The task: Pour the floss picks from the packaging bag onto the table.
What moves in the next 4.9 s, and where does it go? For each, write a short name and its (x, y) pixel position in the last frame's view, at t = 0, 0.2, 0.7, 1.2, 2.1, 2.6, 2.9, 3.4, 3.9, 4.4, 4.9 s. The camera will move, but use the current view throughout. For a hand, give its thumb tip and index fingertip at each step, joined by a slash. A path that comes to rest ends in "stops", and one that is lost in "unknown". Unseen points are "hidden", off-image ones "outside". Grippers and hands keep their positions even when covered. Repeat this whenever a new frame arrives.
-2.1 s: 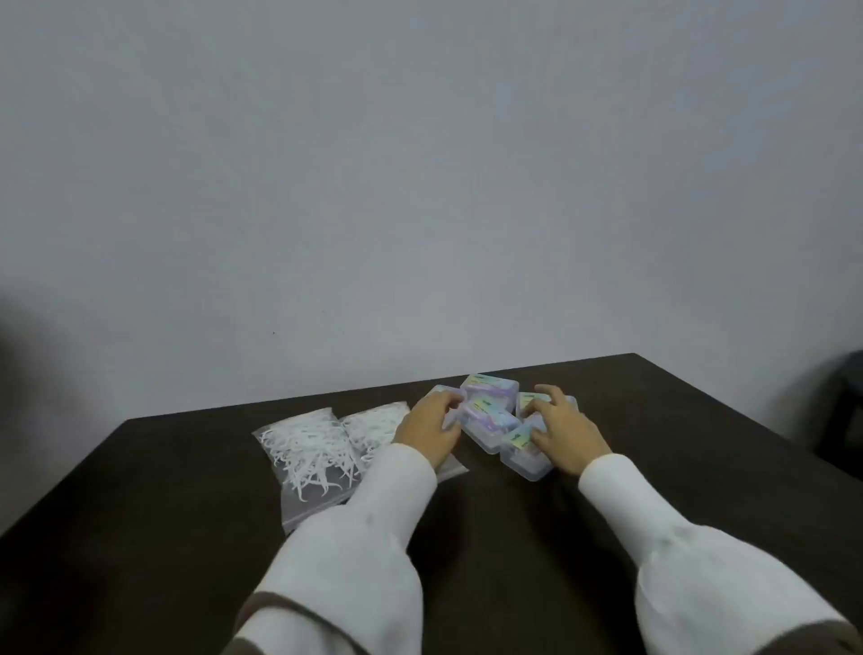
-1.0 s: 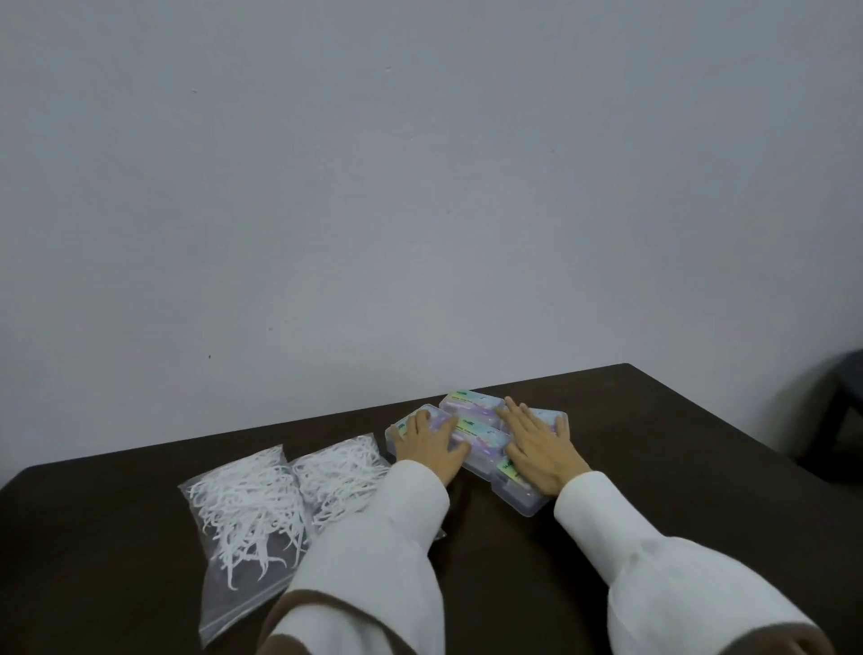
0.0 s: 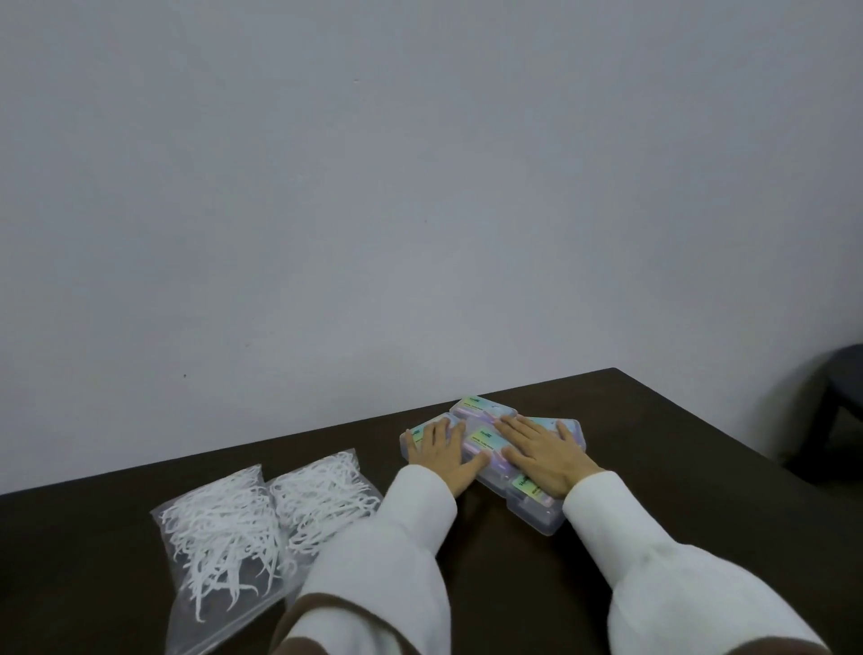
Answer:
clear zip bag of floss picks: (324, 505) (324, 505) (324, 505) (324, 505) (348, 524) (248, 550) (125, 596) (107, 596) (241, 524) (325, 492) (318, 498)
clear zip bag of floss picks: (222, 550) (222, 550) (222, 550) (222, 550) (222, 550) (99, 577) outside outside outside stops
clear plastic box with pastel label: (427, 438) (483, 432) (584, 429) (593, 431) (586, 442) stops
clear plastic box with pastel label: (483, 412) (540, 409) (650, 416) stops
clear plastic box with pastel label: (489, 454) (546, 452) (653, 460) (665, 467) (656, 468) stops
clear plastic box with pastel label: (560, 434) (622, 438) (750, 458) (755, 463) (755, 463) hidden hidden hidden hidden hidden hidden
clear plastic box with pastel label: (538, 504) (598, 508) (705, 525) (704, 516) stops
left hand: (485, 449)/(462, 415) (540, 449)/(515, 415) (641, 451)/(616, 414) (639, 440)/(618, 405) (319, 481)/(319, 450) (204, 571)/(196, 526) (73, 628)/(49, 584) (56, 615)/(71, 566) (197, 545)/(213, 508) (355, 517)/(347, 484) (380, 488)/(377, 487)
right hand: (502, 448)/(496, 415) (559, 452)/(553, 413) (666, 459)/(664, 420) (650, 451)/(646, 424) (373, 518)/(376, 484) (273, 561)/(265, 511) (158, 597)/(139, 550) (151, 585)/(184, 521) (271, 500)/(273, 470) (380, 477)/(367, 466) (381, 488)/(376, 478)

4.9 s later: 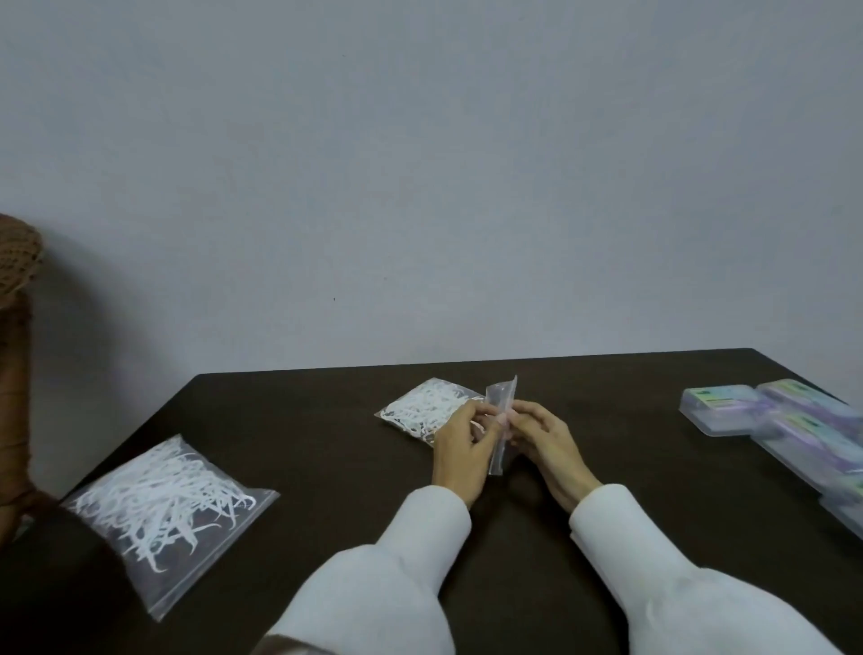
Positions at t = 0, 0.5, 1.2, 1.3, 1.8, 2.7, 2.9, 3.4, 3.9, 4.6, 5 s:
clear zip bag of floss picks: (445, 413) (445, 414) (446, 413) (445, 413) (445, 411) (487, 417) (505, 433) (504, 442) (488, 413) (480, 412) (471, 404)
left hand: (505, 413)/(501, 412) (506, 416)/(504, 432) (506, 418)/(500, 438) (502, 421)/(498, 438) (492, 424)/(488, 442) (477, 416)/(485, 391) (507, 453)/(485, 373) (516, 479)/(487, 406) (490, 453)/(453, 373) (470, 449)/(449, 397) (440, 432)/(452, 364)
right hand: (504, 414)/(498, 406) (502, 417)/(494, 431) (505, 421)/(504, 441) (505, 423)/(506, 442) (507, 426)/(515, 447) (547, 403)/(527, 395) (555, 407)/(540, 402) (554, 396)/(526, 400) (535, 408)/(531, 389) (543, 407)/(522, 392) (521, 414)/(509, 393)

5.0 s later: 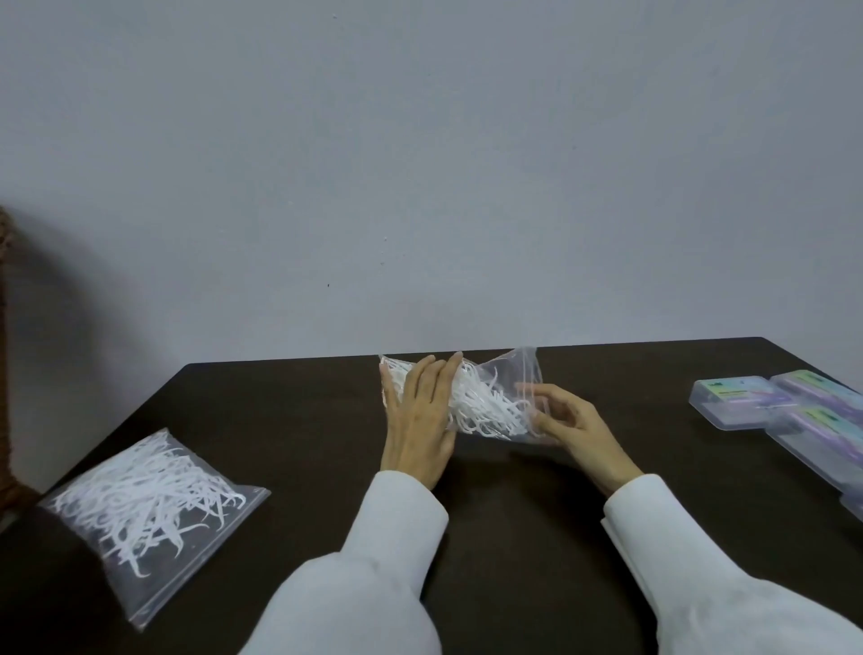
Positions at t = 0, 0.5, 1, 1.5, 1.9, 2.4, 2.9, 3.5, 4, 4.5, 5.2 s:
clear zip bag of floss picks: (472, 397) (480, 403) (482, 405) (459, 395) (428, 387) (406, 378) (430, 373) (481, 402) (478, 398) (431, 386) (400, 373)
bunch of white floss picks: hidden hidden hidden (537, 404) (535, 416) (535, 431) (538, 434) hidden hidden (536, 428) (541, 437)
left hand: (440, 427)/(452, 355) (446, 431)/(462, 360) (444, 429)/(462, 361) (422, 422)/(436, 356) (402, 415)/(404, 355) (385, 406)/(383, 346) (401, 397)/(397, 339) (452, 420)/(465, 353) (446, 420)/(453, 353) (413, 411)/(410, 351) (383, 403)/(375, 344)
right hand: (525, 409)/(513, 386) (512, 431)/(514, 414) (517, 430)/(518, 439) (533, 403)/(524, 404) (550, 416)/(553, 438) (540, 448)/(537, 407) (535, 408)/(533, 397) (517, 428)/(513, 431) (529, 422)/(520, 426) (544, 414)/(543, 423) (545, 434)/(548, 421)

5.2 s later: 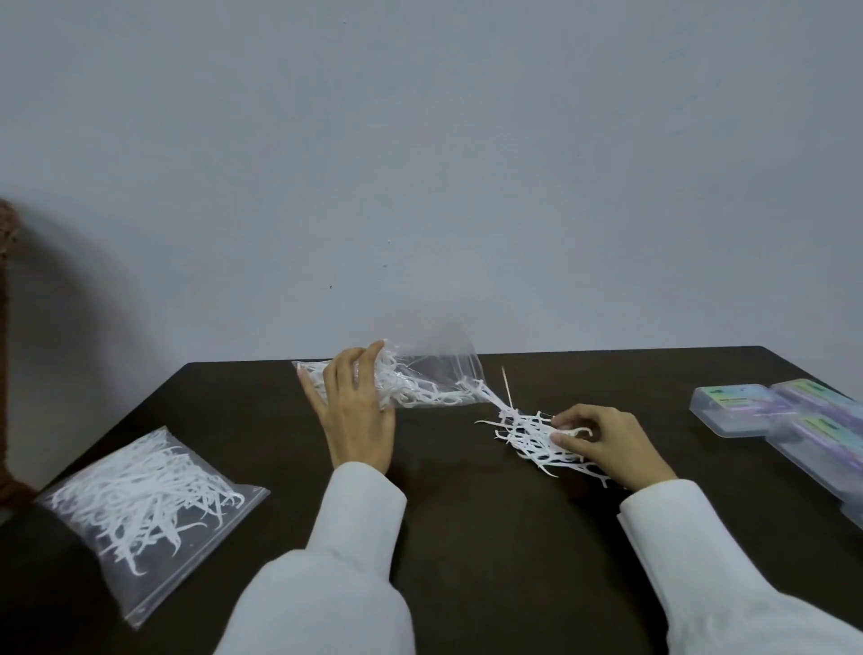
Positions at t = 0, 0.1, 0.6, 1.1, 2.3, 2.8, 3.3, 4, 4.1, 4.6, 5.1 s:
clear zip bag of floss picks: (402, 374) (404, 373) (434, 378) (453, 385) (488, 417) (461, 400) (413, 387) (453, 394) (469, 400) (484, 415) (479, 402)
bunch of white floss picks: (542, 440) (545, 448) (545, 448) (545, 448) hidden (549, 455) (542, 445) (545, 462) stops
left hand: (383, 404)/(377, 344) (384, 403)/(376, 342) (415, 406)/(410, 342) (435, 416)/(422, 357) (451, 432)/(464, 357) (403, 417)/(425, 348) (377, 420)/(376, 347) (417, 426)/(418, 351) (427, 427)/(432, 352) (450, 420)/(456, 358) (427, 421)/(448, 358)
right hand: (546, 438)/(548, 425) (544, 429)/(547, 416) (546, 408)/(545, 404) (539, 397)/(526, 402) (503, 454)/(501, 452) (525, 425)/(526, 428) (541, 436)/(548, 439) (533, 401)/(514, 398) (524, 408)/(507, 393) (504, 456)/(513, 447) (522, 427)/(514, 418)

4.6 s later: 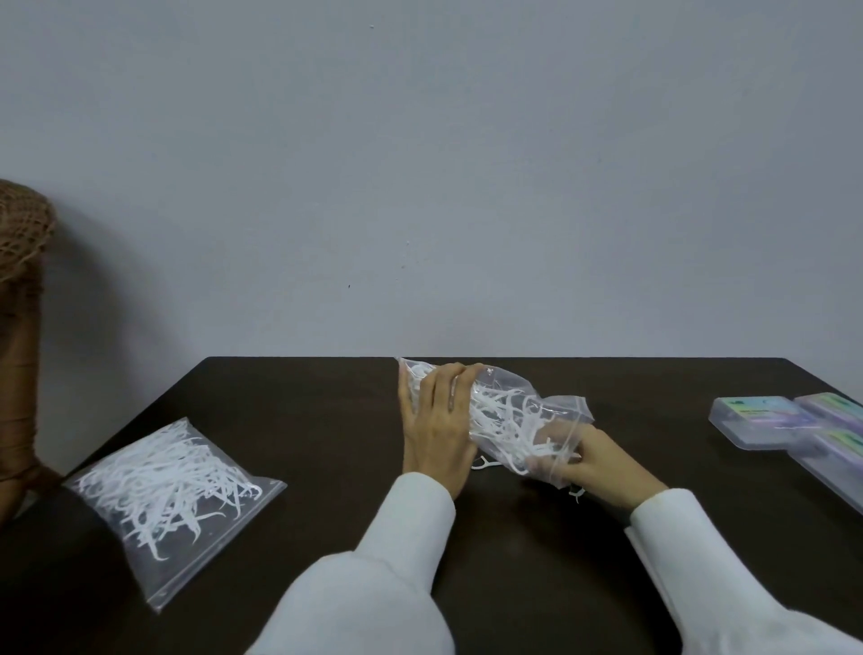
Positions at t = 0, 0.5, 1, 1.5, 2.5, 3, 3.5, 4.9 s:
clear zip bag of floss picks: (500, 417) (495, 404) (471, 397) (436, 388) (488, 394) (498, 404) (505, 412) (505, 405)
bunch of white floss picks: (563, 466) (563, 466) (564, 454) (557, 447) (563, 471) stops
left hand: (465, 422)/(474, 360) (443, 422)/(466, 360) (421, 424)/(438, 357) (398, 421)/(403, 354) (447, 417)/(408, 352) (482, 421)/(422, 366) (436, 417)/(439, 350) (445, 420)/(452, 367)
right hand: (519, 460)/(529, 450) (537, 431)/(530, 422) (555, 417)/(556, 407) (569, 443)/(569, 433) (559, 415)/(545, 382) (546, 429)/(538, 396) (543, 448)/(535, 429) (549, 417)/(541, 415)

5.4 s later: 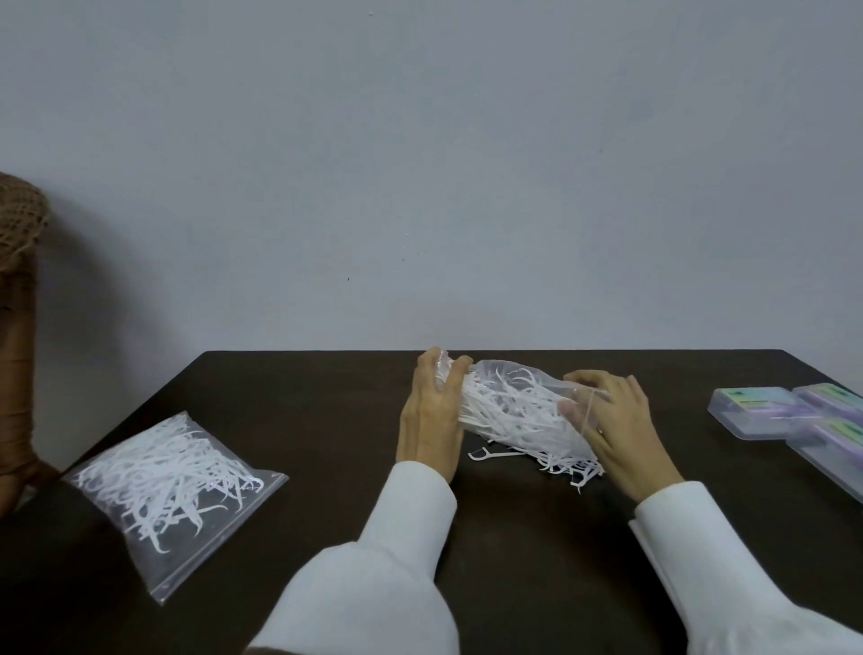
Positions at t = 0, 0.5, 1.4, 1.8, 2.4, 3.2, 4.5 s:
clear zip bag of floss picks: (516, 405) (481, 390) (434, 375) (438, 375) (469, 393) (476, 405) (408, 375)
bunch of white floss picks: (566, 463) (563, 445) (558, 443) (554, 455) (554, 455) (554, 455) (534, 430)
left hand: (449, 426)/(466, 364) (421, 407)/(426, 353) (392, 398)/(379, 349) (395, 396)/(384, 347) (422, 407)/(409, 364) (440, 408)/(436, 358) (375, 393)/(349, 357)
right hand: (557, 399)/(550, 399) (574, 394)/(569, 398) (582, 417)/(572, 417) (593, 440)/(583, 437) (551, 410)/(537, 402) (492, 435)/(495, 441) (556, 420)/(542, 399)

